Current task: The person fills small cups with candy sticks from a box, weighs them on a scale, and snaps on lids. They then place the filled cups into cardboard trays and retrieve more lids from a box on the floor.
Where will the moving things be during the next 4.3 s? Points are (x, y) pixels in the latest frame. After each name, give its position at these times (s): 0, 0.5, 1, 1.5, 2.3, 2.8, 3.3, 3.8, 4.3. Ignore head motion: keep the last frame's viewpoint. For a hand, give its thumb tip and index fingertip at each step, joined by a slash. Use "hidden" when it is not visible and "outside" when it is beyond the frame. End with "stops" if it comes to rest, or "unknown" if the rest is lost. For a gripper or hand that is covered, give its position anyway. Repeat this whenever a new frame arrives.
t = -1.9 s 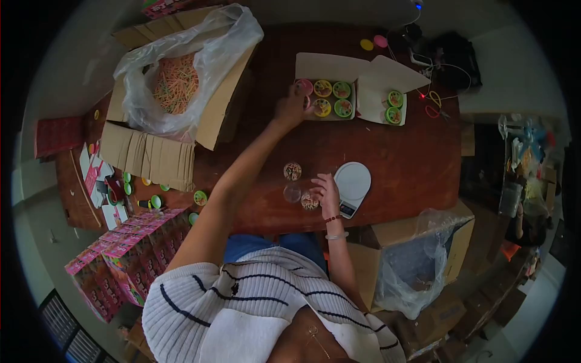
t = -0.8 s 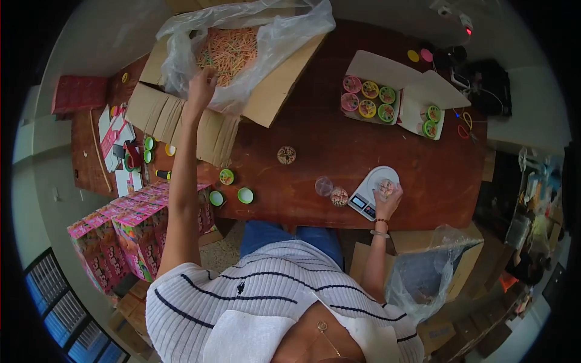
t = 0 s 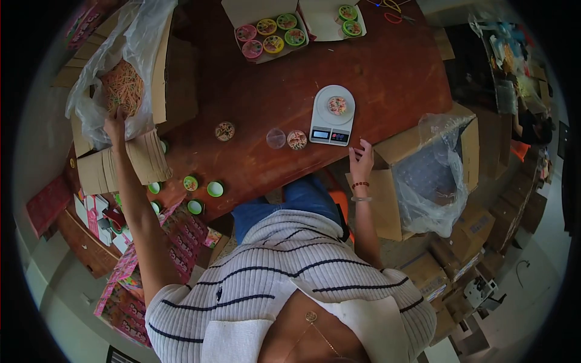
clear cup of candy sticks: (337, 106) (337, 106) (338, 108) (323, 117) (283, 130) (289, 131) (292, 126) (344, 108) (344, 105)
small bunch of candy sticks: hidden hidden (117, 105) (97, 116) (274, 140) (288, 138) hidden hidden hidden
left hand: (122, 107)/(121, 107) (131, 102)/(127, 103) (127, 96)/(124, 100) (101, 113)/(104, 106) (281, 149)/(282, 138) (285, 152)/(291, 138) (236, 123)/(240, 106) (141, 84)/(136, 93) (122, 102)/(119, 108)
right hand: (352, 148)/(361, 139) (333, 129)/(357, 112) (326, 110)/(344, 102) (310, 122)/(329, 104) (280, 143)/(286, 114) (282, 143)/(295, 113) (282, 135)/(297, 109) (334, 109)/(350, 98) (349, 142)/(369, 135)

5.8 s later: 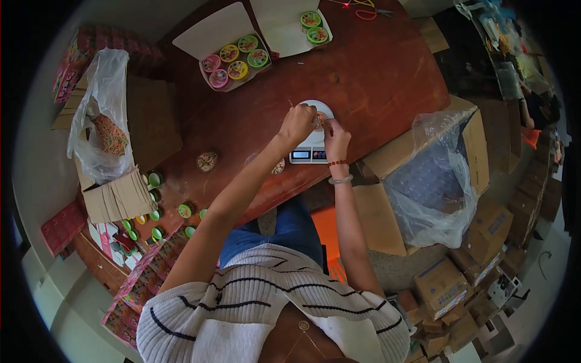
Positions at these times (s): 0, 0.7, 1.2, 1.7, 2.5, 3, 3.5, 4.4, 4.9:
small bunch of candy sticks: hidden hidden hidden hidden (98, 149) (268, 138) (308, 118) (319, 116) (317, 117)
left hand: (313, 118)/(311, 116) (314, 117)/(311, 112) (124, 128)/(121, 127) (132, 126)/(129, 125) (99, 149)/(102, 144) (269, 138)/(272, 138) (308, 122)/(308, 119) (317, 124)/(319, 120) (317, 126)/(319, 122)
right hand: (328, 124)/(327, 120) (325, 123)/(328, 117) (336, 160)/(337, 156) (324, 157)/(324, 151) unknown

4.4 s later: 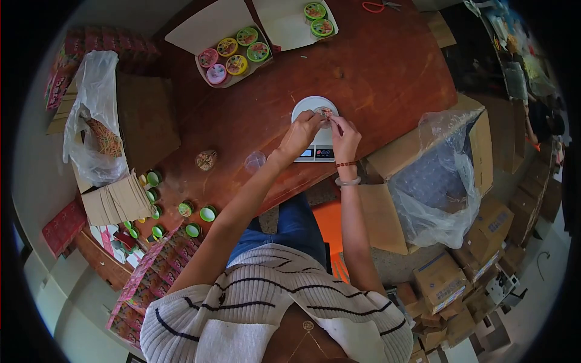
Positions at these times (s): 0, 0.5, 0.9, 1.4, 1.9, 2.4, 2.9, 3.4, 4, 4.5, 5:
clear cup of candy sticks: (325, 116) (325, 116) (325, 116) (325, 116) (325, 116) (302, 122) (261, 181) (270, 195) (295, 138) (291, 16) (286, 18)
clear cup of candy sticks: (277, 163) (277, 163) (277, 163) (277, 163) (277, 163) (277, 163) (277, 163) (277, 163) (277, 163) (277, 162) (315, 126)
yellow lid: (139, 219) (139, 219) (139, 219) (153, 215) (175, 210) (211, 200) (232, 179) (240, 200) (292, 134) (289, 12) (285, 15)
left hand: (321, 124)/(323, 120) (322, 126)/(324, 121) (272, 159)/(269, 144) (158, 194)/(149, 203) (142, 206)/(139, 213) (222, 206)/(202, 184) (237, 186)/(242, 158) (249, 216)/(241, 178) (298, 150)/(297, 120) (295, 22)/(288, 7) (116, 172)/(112, 162)
right hand: (335, 121)/(334, 115) (342, 123)/(342, 118) (345, 156)/(343, 152) (354, 178)/(354, 172) (328, 160)/(342, 145) (289, 131)/(306, 114) (251, 198)/(258, 177) (284, 169)/(255, 166) (295, 125)/(277, 132) (277, 173)/(274, 147) (305, 134)/(314, 115)

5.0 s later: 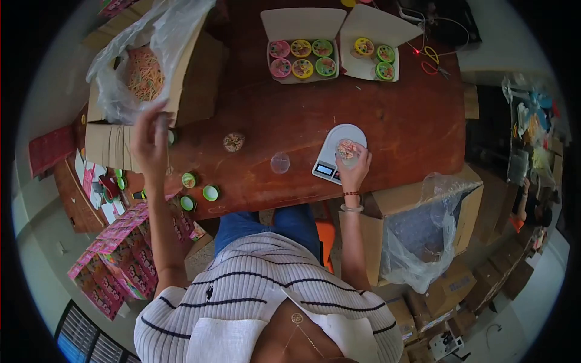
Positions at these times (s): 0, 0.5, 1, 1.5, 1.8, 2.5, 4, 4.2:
clear cup of candy sticks: (348, 152) (228, 125) (121, 94) (146, 77) (143, 76) (131, 67) (128, 77) (127, 78)
handful of candy sticks: hidden hidden hidden (122, 73) (113, 77) (115, 74) (111, 81) (110, 88)
left hand: (163, 118)/(164, 105) (150, 87)/(147, 71) (159, 60)/(152, 47) (121, 66)/(127, 62) (113, 73)/(118, 71) (113, 77)/(113, 67) (112, 80)/(109, 71) (111, 86)/(110, 75)
right hand: (341, 157)/(356, 145) (204, 147)/(218, 105) (111, 114)/(105, 82) (135, 94)/(139, 70) (130, 92)/(136, 70) (127, 80)/(131, 59) (128, 85)/(129, 64) (125, 86)/(127, 65)

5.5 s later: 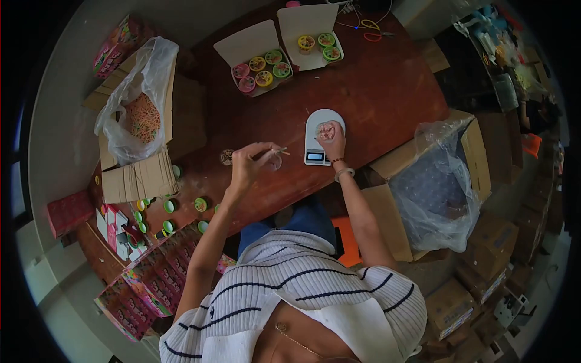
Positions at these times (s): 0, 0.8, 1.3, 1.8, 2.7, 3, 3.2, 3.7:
clear cup of candy sticks: (326, 132) (327, 128) (326, 127) (300, 153) (243, 177) (242, 173) (233, 176) (173, 227)
yellow lid: (141, 205) (141, 205) (141, 205) (141, 205) (140, 204) (143, 207) (168, 209) (169, 220)
handful of candy sticks: (280, 151) (301, 189) (233, 127) hidden hidden hidden hidden hidden
left hand: (274, 152)/(275, 146) (299, 186)/(304, 181) (225, 129)/(227, 126) (185, 211)/(184, 207) (146, 202)/(136, 205) (146, 202)/(139, 213) (172, 209)/(163, 208) (163, 226)/(169, 201)
right hand: (317, 138)/(328, 122) (310, 192)/(303, 192) (319, 142)/(339, 124) (301, 156)/(313, 137) (256, 181)/(263, 162) (254, 174)/(262, 154) (248, 178)/(252, 153) (202, 225)/(185, 196)

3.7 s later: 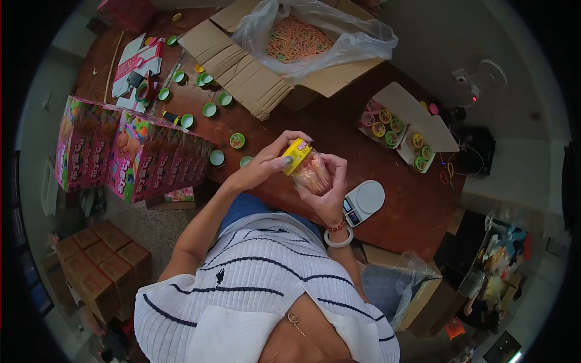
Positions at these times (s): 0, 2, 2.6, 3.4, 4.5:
clear cup of candy sticks: (311, 172) (375, 187) (419, 159) (411, 156) hidden
yellow lid: (296, 156) (388, 183) (422, 158) (414, 154) (414, 152)
left hand: (289, 155)/(307, 142) (388, 204)/(394, 184) (423, 170)/(422, 158) (419, 152)/(414, 137) (173, 84)/(173, 84)
right hand: (298, 186)/(322, 157) (378, 186)/(369, 180) (429, 180)/(422, 175) (427, 168)/(428, 170) (275, 97)/(259, 99)

